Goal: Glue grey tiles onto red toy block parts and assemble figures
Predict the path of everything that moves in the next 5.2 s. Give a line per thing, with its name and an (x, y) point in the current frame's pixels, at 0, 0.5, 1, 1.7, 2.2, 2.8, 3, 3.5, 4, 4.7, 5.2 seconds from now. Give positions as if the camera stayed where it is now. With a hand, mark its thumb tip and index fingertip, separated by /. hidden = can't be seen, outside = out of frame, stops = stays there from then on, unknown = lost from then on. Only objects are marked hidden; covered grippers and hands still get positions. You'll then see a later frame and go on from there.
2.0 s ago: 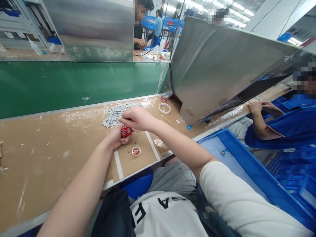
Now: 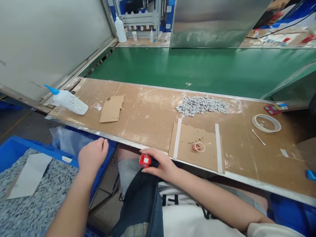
red toy block: (145, 160) (134, 155) (124, 153) (116, 151) (119, 149) (122, 155) (127, 157) (160, 151) (204, 148) (211, 101) (202, 110)
thin white sheet: (69, 140) (69, 140) (79, 141) (95, 142) (97, 142) (89, 141) (90, 143) (123, 141) hidden hidden hidden
right hand: (142, 173)/(140, 153) (130, 164)/(129, 151) (121, 160)/(120, 149) (112, 156)/(113, 148) (113, 154)/(114, 151) (116, 164)/(118, 151) (121, 168)/(123, 152) (155, 165)/(157, 143) (205, 151)/(198, 139) (220, 120)/(211, 121) (201, 143)/(214, 147)

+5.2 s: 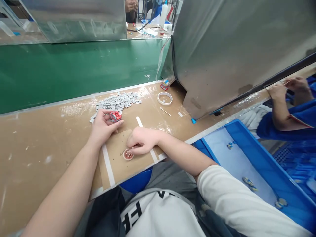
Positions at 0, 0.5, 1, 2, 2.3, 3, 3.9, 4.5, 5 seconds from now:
red toy block: (116, 117) (117, 117) (124, 121) (124, 122) (124, 121) (124, 122) (120, 117) (126, 122) (121, 119)
cotton swab: (129, 151) (131, 150) (131, 116) (129, 117) (133, 118) (131, 118) (133, 147) (131, 150) (131, 150)
left hand: (124, 122)/(112, 114) (126, 123)/(114, 114) (131, 129)/(120, 119) (131, 129)/(120, 119) (130, 128)/(120, 119) (130, 128)/(120, 120) (128, 124)/(116, 115) (132, 128)/(122, 120) (129, 125)/(117, 117)
right hand: (126, 154)/(140, 147) (128, 152)/(142, 145) (132, 112)/(141, 119) (131, 113)/(140, 120) (129, 116)/(140, 121) (132, 114)/(141, 119) (128, 142)/(142, 138) (123, 113)/(129, 108) (122, 124)/(128, 104)

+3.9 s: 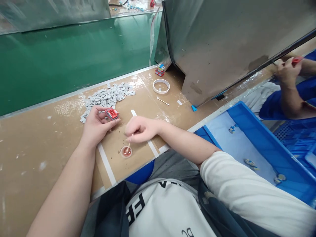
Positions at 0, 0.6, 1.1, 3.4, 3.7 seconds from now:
red toy block: (112, 114) (120, 118) (113, 116) hidden (112, 111)
small blue and yellow toy top piece: (232, 130) (232, 130) (232, 130) hidden (238, 118)
left hand: (122, 121)/(107, 112) (126, 124)/(116, 116) (123, 121)/(109, 113) unknown
right hand: (122, 141)/(138, 134) (113, 108)/(120, 102) (115, 121)/(119, 97) unknown

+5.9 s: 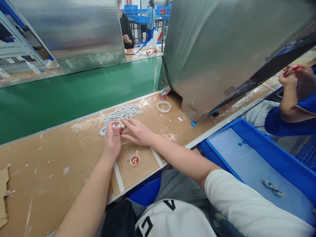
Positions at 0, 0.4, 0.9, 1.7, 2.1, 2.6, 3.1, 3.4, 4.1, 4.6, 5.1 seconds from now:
red toy block: (118, 128) (127, 125) (125, 140) (131, 157) (131, 155) (130, 154) (132, 151) (129, 141) (129, 138) (130, 138) (127, 138)
small blue and yellow toy top piece: (121, 124) (129, 120) (124, 133) (130, 147) (131, 146) (129, 144) (132, 143) (129, 137) hidden hidden hidden
left hand: (115, 126)/(119, 124) (125, 131)/(122, 117) (129, 141)/(118, 138) (136, 156)/(124, 152) (136, 154)/(124, 152) (136, 154)/(120, 152) (138, 154)/(121, 151) (130, 144)/(121, 146) (125, 136)/(125, 143) (125, 137)/(125, 144) (131, 144)/(129, 130)
right hand: (122, 136)/(117, 120) (126, 130)/(123, 115) (128, 142)/(120, 129) (133, 167)/(135, 147) (131, 164)/(136, 146) (129, 159)/(135, 145) (130, 158)/(139, 145) (127, 149)/(138, 140) (126, 138)/(136, 137) (126, 138)/(136, 137) (125, 141)/(135, 136)

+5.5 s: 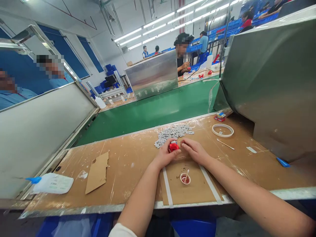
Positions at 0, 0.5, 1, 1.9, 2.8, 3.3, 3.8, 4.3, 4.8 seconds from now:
red toy block: (173, 147) (145, 143) (147, 148) (156, 148) (143, 144) (141, 144) (148, 145) (151, 148) (142, 142)
small blue and yellow toy top piece: (174, 142) (149, 141) (151, 146) hidden (147, 143) (145, 142) (152, 144) (149, 143) (147, 141)
left hand: (180, 150)/(176, 142) (143, 136)/(154, 139) (149, 139)/(162, 143) (167, 143)/(172, 145) (155, 134)/(166, 140) (151, 133)/(161, 139) (156, 136)/(167, 142) (162, 140)/(168, 143) (151, 132)/(165, 137)
right hand: (179, 145)/(182, 149) (176, 145)/(182, 149) (176, 145)/(182, 148) (180, 152)/(182, 148) (185, 149)/(185, 147) (181, 149)/(180, 145) (182, 148)/(180, 144) (181, 156)/(176, 149) (184, 144)/(183, 142)

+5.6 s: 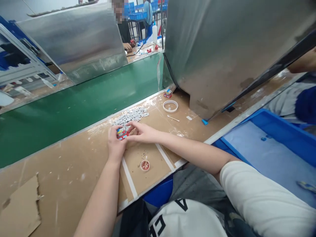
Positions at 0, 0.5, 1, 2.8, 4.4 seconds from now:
red toy block: (122, 134) (127, 102) (127, 81) stops
small blue and yellow toy top piece: (121, 130) (129, 100) (123, 82) stops
left hand: (129, 134)/(122, 127) (121, 129)/(110, 124) (120, 130)/(120, 129) (114, 129)/(112, 131) (176, 111)/(181, 107)
right hand: (126, 139)/(125, 128) (121, 108)/(125, 106) (118, 91)/(120, 89) unknown

